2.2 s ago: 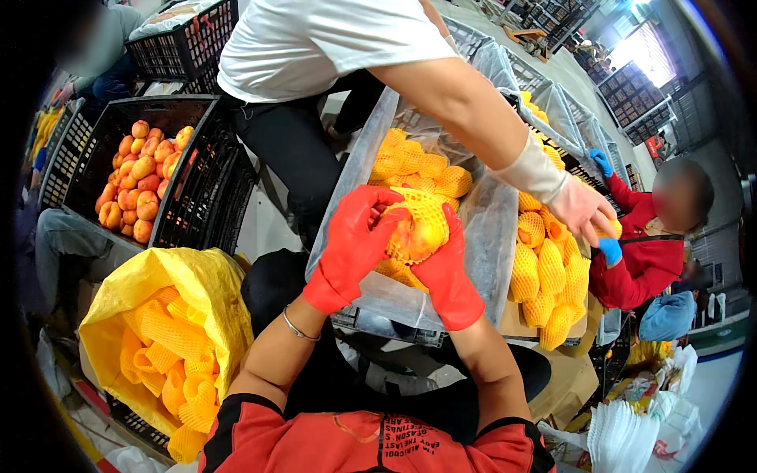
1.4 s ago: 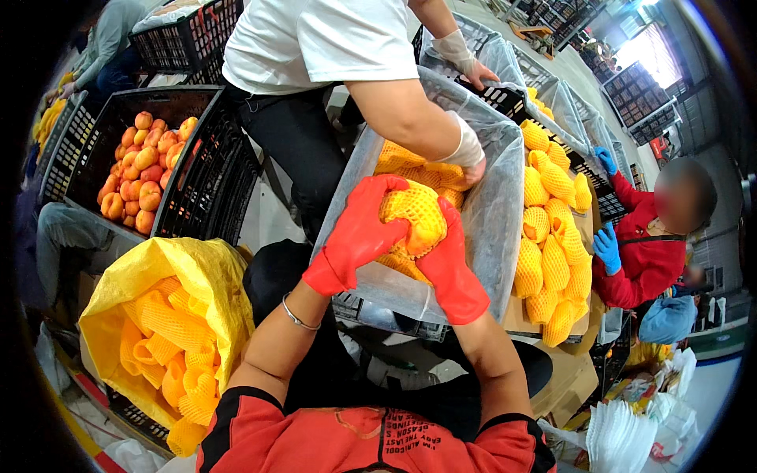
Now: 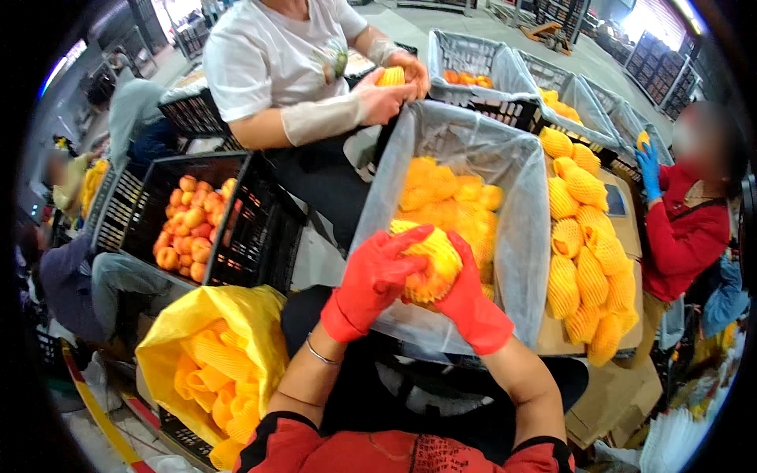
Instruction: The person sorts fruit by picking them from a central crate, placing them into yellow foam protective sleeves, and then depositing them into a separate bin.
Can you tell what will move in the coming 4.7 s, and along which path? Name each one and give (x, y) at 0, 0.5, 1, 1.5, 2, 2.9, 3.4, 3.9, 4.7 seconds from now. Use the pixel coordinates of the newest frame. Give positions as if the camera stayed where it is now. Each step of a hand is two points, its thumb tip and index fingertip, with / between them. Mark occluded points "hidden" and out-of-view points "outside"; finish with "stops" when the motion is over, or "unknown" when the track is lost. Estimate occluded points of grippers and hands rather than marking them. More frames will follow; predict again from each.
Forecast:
peach: (427, 267) (431, 265) (421, 260) (423, 255) (398, 242) (221, 217) hidden hidden hidden
yellow foam net sleeve: (427, 258) (428, 255) (422, 247) (420, 237) (443, 237) (470, 227) (423, 249) (179, 321) hidden
left hand: (411, 276)/(424, 265) (411, 262)/(422, 264) (397, 251)/(408, 239) (437, 281)/(410, 231) (356, 244)/(402, 219) (234, 204)/(208, 207) (412, 242)/(398, 199) (188, 330)/(167, 321) (314, 376)/(318, 361)
right hand: (445, 275)/(425, 235) (457, 229)/(416, 228) (451, 228)/(420, 222) (440, 231)/(432, 222) (469, 218)/(454, 208) (460, 243)/(463, 224) (442, 250)/(442, 206) (407, 283)/(385, 251) (285, 394)/(275, 385)

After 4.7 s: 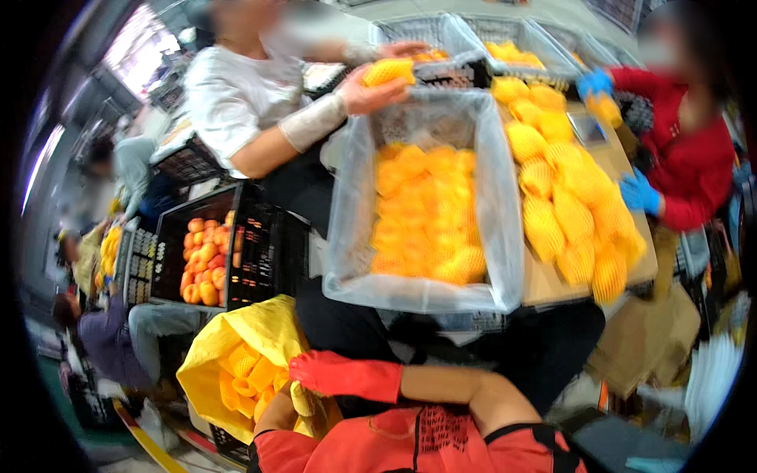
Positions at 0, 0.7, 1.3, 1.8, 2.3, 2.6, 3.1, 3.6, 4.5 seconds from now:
peach in yellow foam net: hidden hidden hidden hidden (508, 233) (493, 260) (496, 248) (495, 263) (668, 218)
left hand: (335, 364)/(336, 349) (313, 249)/(326, 233) (489, 254)/(497, 252) (462, 212)/(458, 204) (503, 246)/(493, 204) (480, 237)/(479, 229) (508, 276)/(502, 229) (478, 240)/(476, 224) (475, 251)/(476, 213)
right hand: (307, 383)/(298, 376) (397, 240)/(394, 237) (424, 325)/(419, 311) (494, 249)/(488, 237) (533, 219)/(505, 191) (518, 238)/(487, 219) (525, 232)/(515, 189) (516, 236)/(483, 214) (654, 215)/(676, 201)

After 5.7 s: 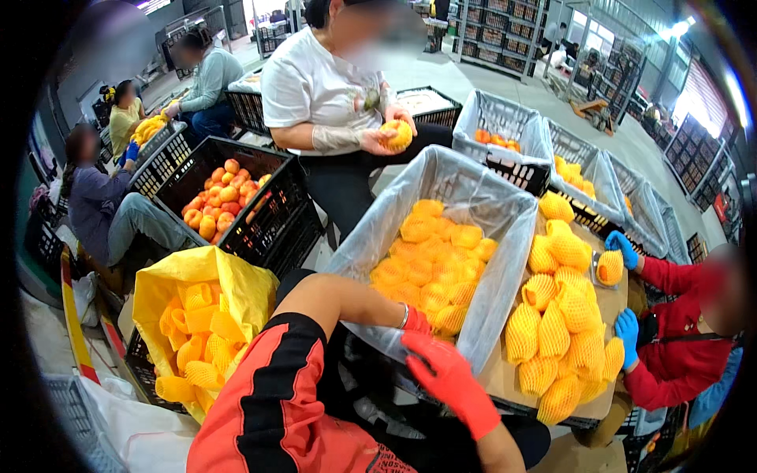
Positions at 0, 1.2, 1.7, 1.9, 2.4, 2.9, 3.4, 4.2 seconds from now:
peach in yellow foam net: hidden (432, 245) (428, 254) (405, 262) (410, 257) (410, 266) (418, 250) (421, 264)
left hand: (421, 344)/(440, 340) (412, 258)/(423, 219) (414, 261)/(421, 249) (396, 255)/(406, 250) (395, 261)/(404, 248) (395, 266)/(413, 238) (407, 273)/(416, 218) (401, 267)/(420, 239)
right hand: (412, 359)/(409, 339) (449, 243)/(430, 225) (452, 244)/(435, 235) (423, 254)/(417, 245) (438, 244)/(419, 236) (426, 251)/(421, 241) (460, 246)/(435, 227) (452, 252)/(431, 238)

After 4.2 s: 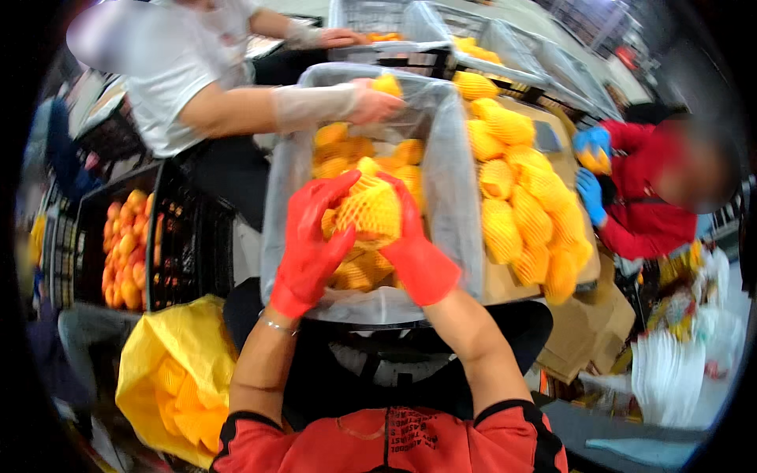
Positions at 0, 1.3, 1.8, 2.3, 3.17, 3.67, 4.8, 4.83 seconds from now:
peach in yellow foam net: (369, 207) (555, 173) hidden hidden hidden hidden hidden hidden
peach in yellow foam net: hidden hidden hidden hidden hidden (329, 260) (344, 174) (340, 174)
left hand: (350, 224)/(359, 182) (353, 210)/(356, 176) (260, 179)/(258, 161) (286, 177)/(290, 165) (298, 177)/(305, 164) (314, 182)/(317, 166) (350, 219)/(348, 176) (348, 217)/(349, 175)
right hand: (395, 176)/(363, 170) (574, 165)/(575, 161) (343, 262)/(320, 239) (312, 263)/(301, 250) (317, 272)/(307, 256) (345, 265)/(341, 243) (388, 155)/(343, 153) (387, 154)/(343, 154)

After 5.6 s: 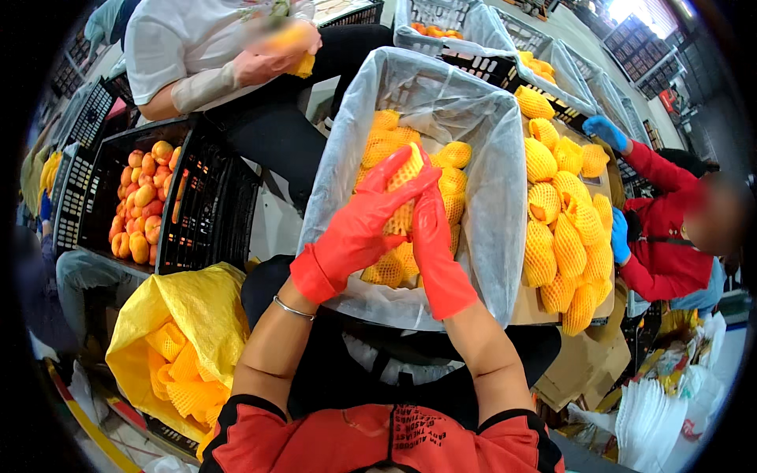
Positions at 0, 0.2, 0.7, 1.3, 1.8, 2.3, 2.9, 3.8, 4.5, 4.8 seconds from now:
peach in yellow foam net: (405, 189) (395, 173) (380, 193) (512, 190) (603, 207) (605, 219) (605, 219) (605, 219) hidden hidden
peach in yellow foam net: hidden hidden hidden hidden hidden hidden hidden (400, 189) (414, 202) (418, 191)
left hand: (416, 239)/(432, 179) (410, 220)/(391, 145) (353, 169)/(353, 163) (410, 220)/(425, 188) (385, 204)/(398, 180) (385, 196)/(392, 172) (389, 197)/(393, 170) (399, 202)/(406, 169) (404, 245)/(440, 189) (418, 244)/(424, 154)
right hand: (425, 181)/(416, 156) (461, 163)/(433, 144) (416, 171)/(387, 158) (492, 184)/(504, 157) (596, 204)/(608, 199) (427, 250)/(413, 219) (390, 282)/(370, 272) (434, 170)/(399, 163) (453, 181)/(430, 157) (462, 180)/(426, 161)

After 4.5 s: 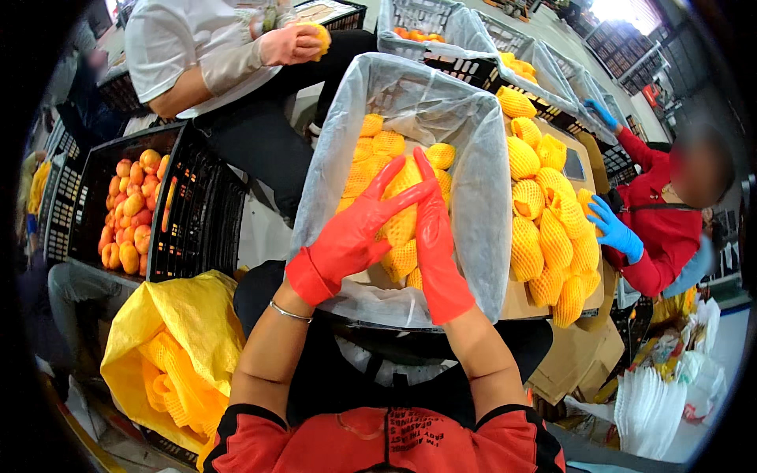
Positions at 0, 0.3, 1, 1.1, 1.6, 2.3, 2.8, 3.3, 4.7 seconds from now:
peach in yellow foam net: (402, 201) (406, 190) (416, 201) (435, 189) (601, 287) (593, 245) (596, 257) hidden hidden
left hand: (394, 244)/(427, 188) (408, 239)/(411, 154) (407, 240)/(419, 221) (401, 262)/(407, 252) (360, 240)/(366, 219) (361, 243)/(365, 220) (365, 206)/(365, 187) (384, 214)/(383, 192) (386, 206)/(377, 157)
right hand: (440, 180)/(417, 158) (449, 179)/(413, 162) (445, 181)/(406, 170) (460, 175)/(426, 160) (624, 287)/(619, 278) (597, 244)/(605, 236) (396, 244)/(377, 223) (359, 230)/(357, 212) (429, 168)/(397, 152)

